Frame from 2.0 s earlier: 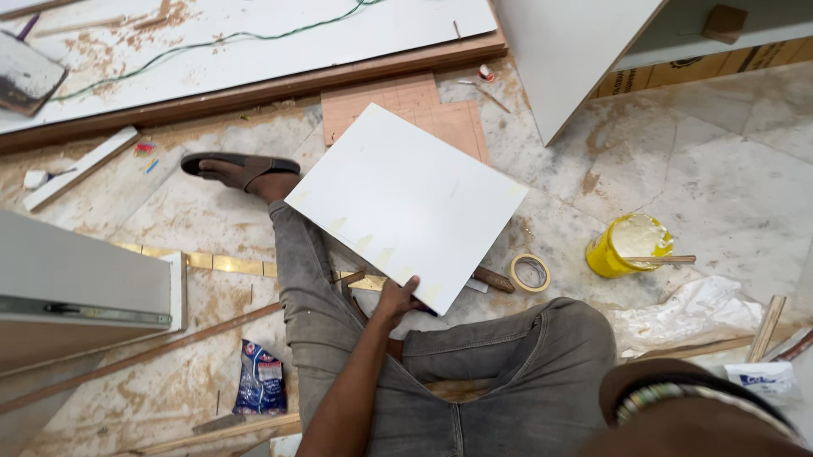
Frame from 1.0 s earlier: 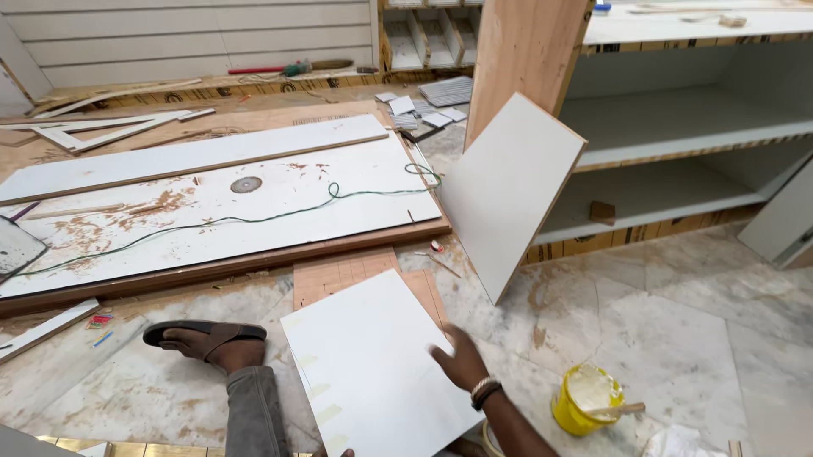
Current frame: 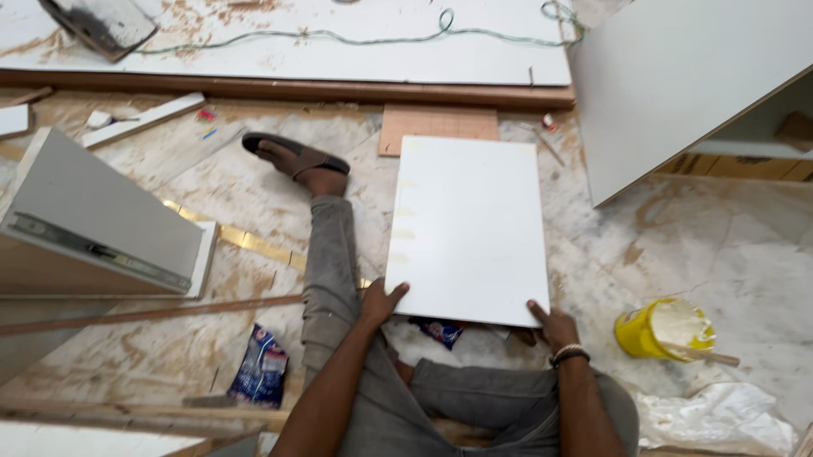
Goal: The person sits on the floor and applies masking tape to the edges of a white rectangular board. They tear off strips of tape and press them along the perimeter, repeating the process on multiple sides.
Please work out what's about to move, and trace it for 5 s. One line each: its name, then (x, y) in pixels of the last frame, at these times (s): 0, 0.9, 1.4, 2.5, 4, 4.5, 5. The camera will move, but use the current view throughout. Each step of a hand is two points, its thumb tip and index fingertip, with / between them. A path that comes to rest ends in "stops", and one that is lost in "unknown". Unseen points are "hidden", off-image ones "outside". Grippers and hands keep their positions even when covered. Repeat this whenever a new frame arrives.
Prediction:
masking tape roll: hidden (560, 325) (478, 340) (400, 325) (391, 315) (436, 353) (427, 341)
left hand: (407, 287)/(393, 287) (412, 314)/(400, 281) (426, 318)/(401, 281) (421, 293)/(401, 281) (413, 304)/(392, 305) (420, 302)/(402, 297) (446, 338)/(437, 335)
right hand: (531, 300)/(534, 318) (528, 335)/(550, 330) (488, 372)/(488, 366) (418, 331)/(410, 330) (419, 319)/(413, 326) (445, 345)/(446, 336) (435, 354)/(446, 325)

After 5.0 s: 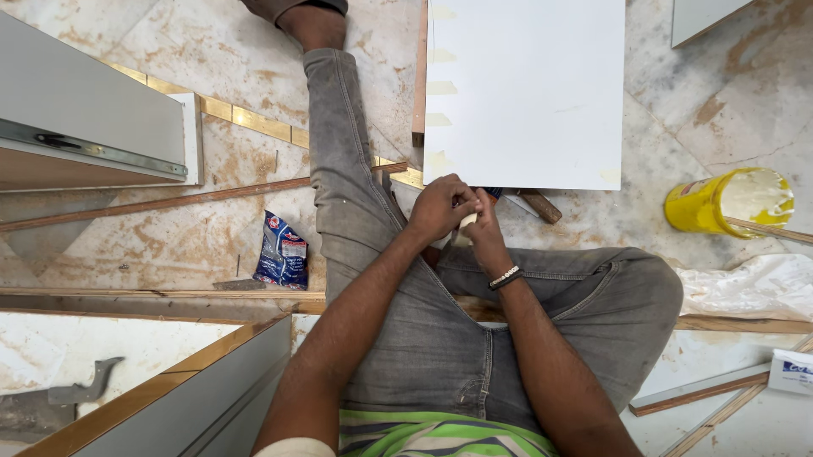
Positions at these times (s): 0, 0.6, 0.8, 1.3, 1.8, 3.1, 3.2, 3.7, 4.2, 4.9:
white rectangular board: (525, 76) (537, 81) (534, 83) (533, 87) (532, 78) (517, 107) (515, 110) (519, 119) (512, 126) (484, 102)
masking tape roll: (465, 228) (468, 217) (467, 221) (460, 226) (450, 226) (476, 232) (480, 227) (477, 240) (464, 230) (480, 248)
left hand: (479, 209)/(468, 206) (492, 160)/(470, 130) (498, 165)/(490, 133) (482, 191)/(492, 145) (475, 183)/(489, 146) (505, 185)/(494, 179) (505, 183)/(493, 170) (510, 205)/(509, 147) (494, 195)/(502, 153) (456, 214)/(452, 171)
right hand: (464, 224)/(477, 190) (477, 196)/(467, 201) (477, 196)/(467, 202) (473, 201)/(463, 202) (471, 202)/(469, 204) (489, 211)/(478, 210) (492, 211)/(480, 208) (487, 208)/(480, 212) (485, 206)/(482, 207) (472, 254)/(486, 216)

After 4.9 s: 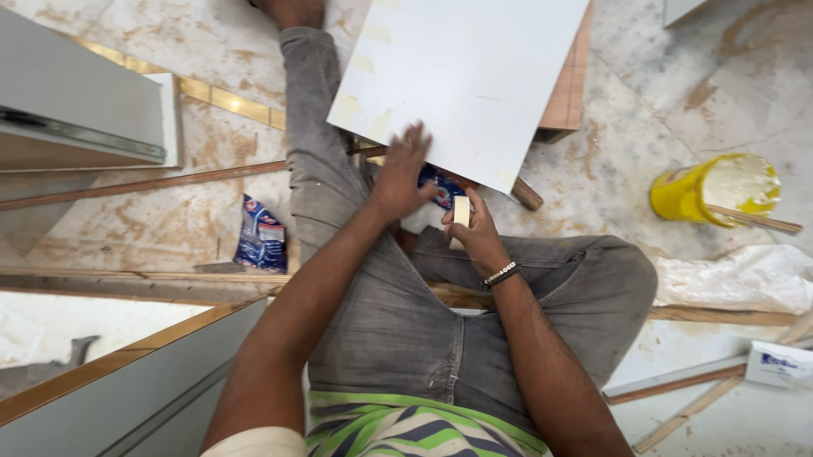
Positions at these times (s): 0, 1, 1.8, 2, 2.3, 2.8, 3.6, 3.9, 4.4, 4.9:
white rectangular board: (460, 70) (440, 92) (444, 99) (447, 94) (446, 102) (439, 101) (444, 84) (445, 88) (444, 100) (442, 103)
masking tape roll: (459, 221) (421, 203) (419, 206) (419, 209) (423, 209) (411, 209) (459, 218) (459, 223) (462, 216) (465, 210)
left hand: (434, 186)/(429, 143) (422, 210)/(417, 200) (457, 154)/(450, 102) (450, 180)/(461, 126) (447, 187)/(460, 134) (444, 174)/(453, 131) (474, 199)/(466, 194) (492, 167)/(486, 161) (502, 164)/(497, 120) (479, 174)/(494, 137)
right hand: (449, 226)/(466, 189) (417, 231)/(436, 181) (436, 183)/(425, 188) (436, 186)/(423, 188) (434, 190)/(423, 186) (437, 189)/(431, 188) (456, 215)/(469, 176) (471, 194)/(465, 194) stops

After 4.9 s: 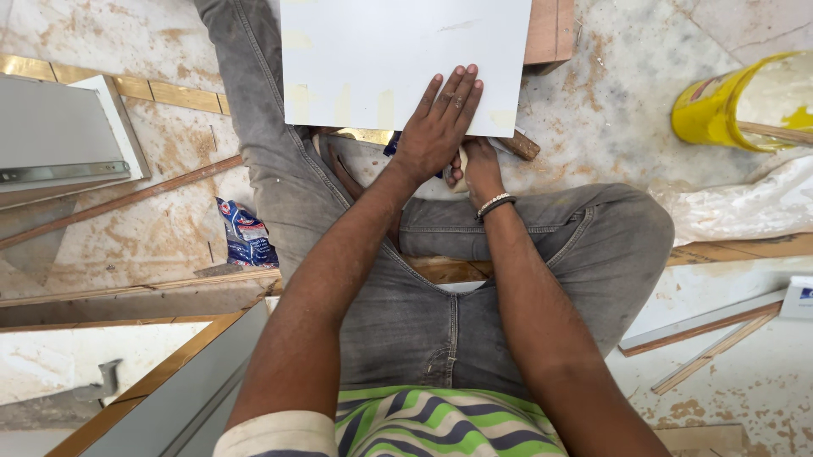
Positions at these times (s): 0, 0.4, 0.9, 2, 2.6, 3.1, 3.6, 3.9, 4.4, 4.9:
white rectangular board: (404, 51) (401, 36) (401, 27) (402, 18) (395, 13) outside outside outside outside (456, 10)
masking tape roll: (457, 166) (445, 172) (477, 181) (471, 181) (456, 168) (559, 148) (660, 73) outside (629, 66) (622, 147)
left hand: (466, 126)/(475, 78) (469, 120)/(474, 74) (481, 177)/(474, 154) (509, 146)/(503, 75) (485, 130)/(495, 83) (443, 153)/(473, 127) (391, 144)/(341, 122) (385, 147)/(383, 142) (335, 107)/(323, 110) (331, 88)/(321, 90)
right hand: (465, 140)/(456, 142) (470, 141)/(459, 137) (463, 196)/(480, 142) (486, 147)/(474, 151) (485, 140)/(479, 142) (585, 128)/(591, 108) (619, 37)/(658, 14) outside (615, 27)/(634, 20) (606, 105)/(606, 117)

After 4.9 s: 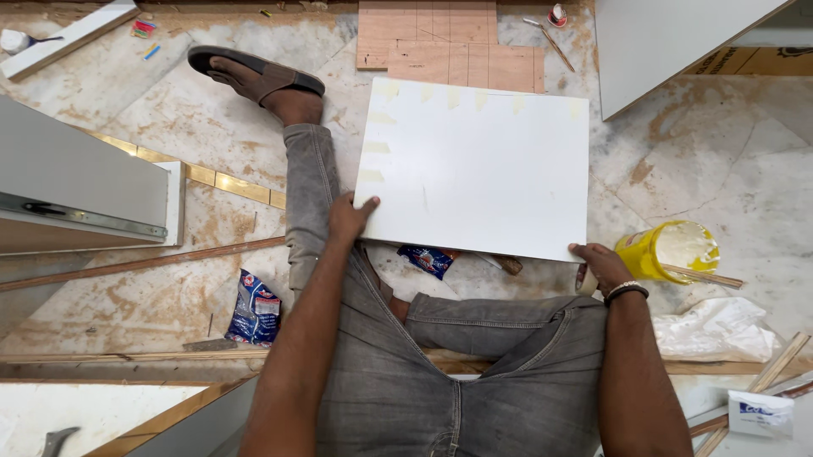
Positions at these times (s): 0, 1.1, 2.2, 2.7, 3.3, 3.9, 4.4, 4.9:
white rectangular board: (474, 169) (447, 128) (464, 143) (467, 144) (466, 154) (461, 161) (459, 163) (466, 170)
masking tape roll: (586, 278) (525, 265) (583, 238) (582, 235) (517, 264) (427, 282) (404, 286) (402, 289)
left hand: (377, 200)/(366, 202) (410, 232)/(384, 217) (422, 264)/(381, 209) (412, 254)/(396, 211) (415, 254)/(401, 215) (427, 268)/(419, 268) (406, 232)/(396, 225) (407, 226)/(390, 231)
right hand: (572, 246)/(572, 256) (537, 232)/(536, 233) (565, 230)/(565, 223) (553, 236)/(568, 222) (503, 267)/(528, 244) (428, 298)/(439, 252) (407, 269)/(397, 265) (405, 262)/(400, 270)

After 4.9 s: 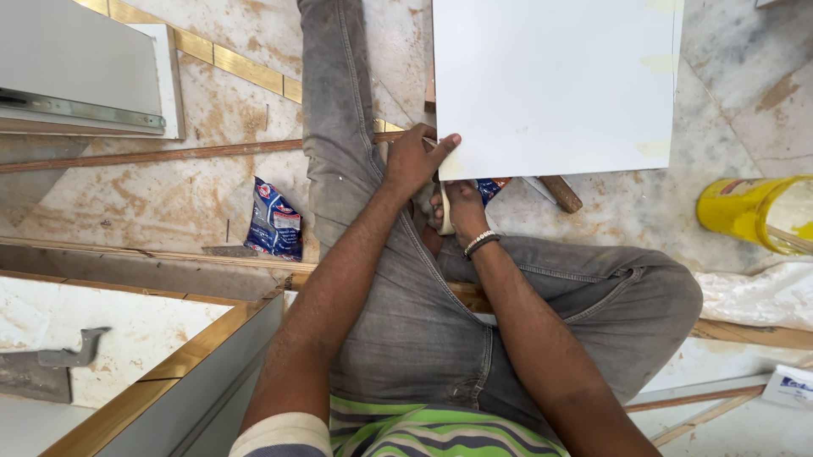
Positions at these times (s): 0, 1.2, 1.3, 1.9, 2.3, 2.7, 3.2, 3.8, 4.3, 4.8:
white rectangular board: (555, 70) (556, 68) (556, 64) (551, 43) (552, 59) (548, 61) (546, 86) (547, 76) (543, 52) (538, 58)
masking tape roll: (442, 211) (459, 208) (488, 211) (498, 224) (478, 206) (463, 212) (462, 200) (450, 189) (504, 223) (490, 211)
left hand: (459, 142)/(434, 140) (455, 148)/(410, 133) (456, 144)/(438, 168) (443, 126)/(440, 138) (485, 211)/(475, 184) (487, 147)/(477, 142) (504, 145)/(500, 107) (483, 161)/(492, 109) (441, 134)/(486, 101) (502, 214)/(488, 209)
right hand: (448, 179)/(440, 187) (481, 181)/(467, 183) (509, 185)/(492, 182) (497, 204)/(491, 193) (461, 222)/(489, 167) (469, 182)/(463, 190) (475, 168)/(463, 179) (470, 163)/(470, 163) (512, 200)/(508, 185) (484, 224)/(496, 172)

